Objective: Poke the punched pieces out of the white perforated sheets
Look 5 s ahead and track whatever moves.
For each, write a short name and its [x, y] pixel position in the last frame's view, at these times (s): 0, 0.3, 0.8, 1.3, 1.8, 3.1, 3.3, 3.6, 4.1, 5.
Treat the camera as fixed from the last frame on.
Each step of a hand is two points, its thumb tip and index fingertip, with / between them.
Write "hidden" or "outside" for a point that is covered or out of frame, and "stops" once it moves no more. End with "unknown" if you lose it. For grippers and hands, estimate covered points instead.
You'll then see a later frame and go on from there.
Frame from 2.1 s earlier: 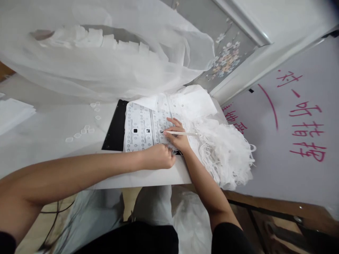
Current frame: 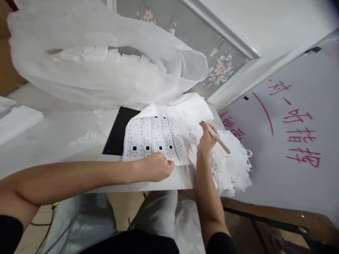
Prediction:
white pen-shaped poking tool: [216, 138] [178, 135] [176, 134] [176, 137] [177, 138] [177, 136] [176, 137] [174, 149] [177, 142] [185, 130]
left hand: [164, 163]/[163, 165] [167, 157]/[168, 158] [167, 151]/[166, 151] [169, 152]/[164, 147] stops
right hand: [204, 123]/[201, 123] [163, 130]/[162, 129] [161, 132]/[160, 134] [161, 134]/[158, 134] [161, 134]/[158, 134] [161, 135]/[158, 133] [161, 135]/[158, 134] [159, 138]/[156, 139] [163, 132]/[160, 131] [171, 132]/[169, 131]

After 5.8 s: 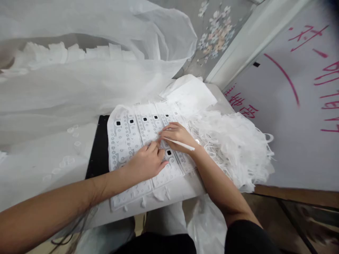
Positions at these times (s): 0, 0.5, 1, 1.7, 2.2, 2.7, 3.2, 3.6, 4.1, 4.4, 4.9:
white pen-shaped poking tool: [177, 143] [176, 144] [178, 138] [209, 125] [206, 125] [209, 126] [205, 125] [204, 125] [224, 122] [221, 121] [217, 122]
stack of white perforated sheets: [149, 154] [150, 153] [150, 154] [151, 149] [150, 149] [150, 149] [150, 150] [152, 153] [151, 156] [147, 161] [141, 169]
left hand: [167, 161]/[161, 155] [166, 160]/[158, 152] [166, 160]/[160, 150] [141, 135]/[145, 134] [146, 136]/[148, 139] [145, 137]/[148, 140] [146, 137]/[150, 137] [151, 143]/[151, 140] [140, 161]/[139, 139] [128, 172]/[132, 149] [110, 190]/[121, 164]
right hand: [164, 137]/[161, 139] [164, 136]/[160, 137] [164, 131]/[160, 131] [199, 114]/[194, 115] [197, 115]/[193, 116] [200, 116]/[196, 115] [196, 116]/[192, 116] [196, 116]/[191, 116] [212, 111]/[208, 111] [211, 112]/[205, 112] [205, 113]/[200, 113]

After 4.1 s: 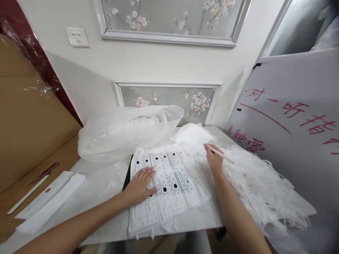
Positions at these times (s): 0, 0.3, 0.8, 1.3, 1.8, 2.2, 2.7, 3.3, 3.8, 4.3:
white pen-shaped poking tool: [219, 153] [217, 153] [214, 154] [202, 149] [188, 151] [188, 154] [189, 153] [185, 172] [184, 173] [182, 190]
stack of white perforated sheets: [165, 185] [162, 188] [158, 194] [153, 196] [151, 198] [151, 198] [151, 200] [151, 190] stops
left hand: [157, 188]/[157, 170] [148, 197]/[152, 177] [136, 209]/[144, 188] [137, 194]/[142, 184] [166, 166]/[163, 156] [166, 166]/[163, 156] [165, 163]/[162, 154] [163, 158]/[161, 150] [163, 158]/[162, 150] [160, 158]/[158, 165]
right hand: [206, 145]/[205, 146] [206, 146]/[204, 147] [202, 147]/[200, 148] [191, 142]/[189, 142] [178, 150]/[178, 151] [177, 151]/[177, 153] [178, 151]/[178, 153] [170, 175]/[169, 175] [169, 175]/[169, 176] [170, 180]/[167, 180]

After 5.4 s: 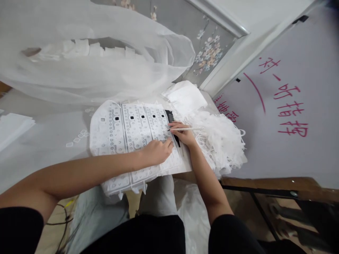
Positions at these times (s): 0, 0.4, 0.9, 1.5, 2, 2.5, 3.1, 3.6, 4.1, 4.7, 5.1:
white pen-shaped poking tool: [185, 129] [185, 129] [183, 137] [186, 135] [185, 138] [183, 144] [184, 156] [183, 164] [185, 158] [194, 152] [185, 134]
left hand: [171, 149]/[169, 143] [172, 151]/[170, 140] [172, 151]/[171, 140] [172, 151]/[172, 140] [166, 154]/[167, 149] [168, 162]/[169, 161] [168, 165]/[169, 163] [168, 169]/[168, 169] [167, 167]/[170, 165] [166, 165]/[170, 163] [169, 165]/[173, 161]
right hand: [172, 130]/[171, 130] [170, 130]/[170, 130] [169, 132]/[167, 132] [173, 126]/[171, 126] [167, 140]/[167, 141] [166, 149]/[167, 149] [167, 153]/[165, 153] [168, 154]/[164, 154] [170, 152]/[166, 149] [177, 147]/[175, 144] [164, 134]/[163, 130]

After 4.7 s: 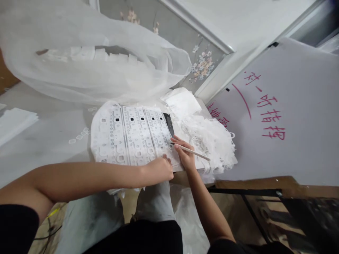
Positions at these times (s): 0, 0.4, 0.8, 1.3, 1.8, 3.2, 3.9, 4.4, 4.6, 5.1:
white pen-shaped poking tool: [191, 151] [184, 132] [155, 123] [158, 124] [155, 124] [153, 123] [152, 123] [178, 120] [185, 135] [184, 153]
left hand: [164, 165]/[168, 162] [167, 164]/[170, 161] [167, 164]/[170, 160] [165, 167]/[169, 166] [169, 164]/[165, 166] [171, 165]/[165, 169] [169, 167]/[168, 169] [169, 161]/[169, 158] [167, 161]/[170, 158] [166, 163]/[167, 158]
right hand: [175, 146]/[173, 144] [165, 132]/[163, 129] [138, 129]/[139, 129] [147, 132]/[146, 134] [146, 130]/[146, 136] [141, 132]/[137, 129] [141, 132]/[138, 130] [161, 116]/[159, 116] [169, 132]/[167, 131] [168, 151]/[165, 150]

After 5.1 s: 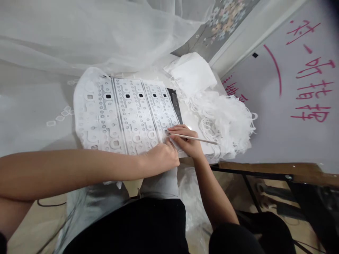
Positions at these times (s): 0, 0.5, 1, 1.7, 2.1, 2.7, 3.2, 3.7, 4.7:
white pen-shaped poking tool: [192, 138] [190, 141] [186, 151] [209, 129] [203, 136] [201, 137] [195, 147] [217, 134] [195, 105]
stack of white perforated sheets: [131, 125] [132, 126] [133, 126] [132, 125] [131, 125] [131, 124] [132, 125] [132, 126] [128, 116]
right hand: [173, 135]/[169, 134] [170, 137]/[167, 135] [171, 137]/[166, 133] [193, 119]/[190, 118] [183, 131]/[181, 129] [182, 132]/[180, 130] [182, 133]/[177, 129] [205, 119]/[203, 118] [179, 105]/[176, 106]

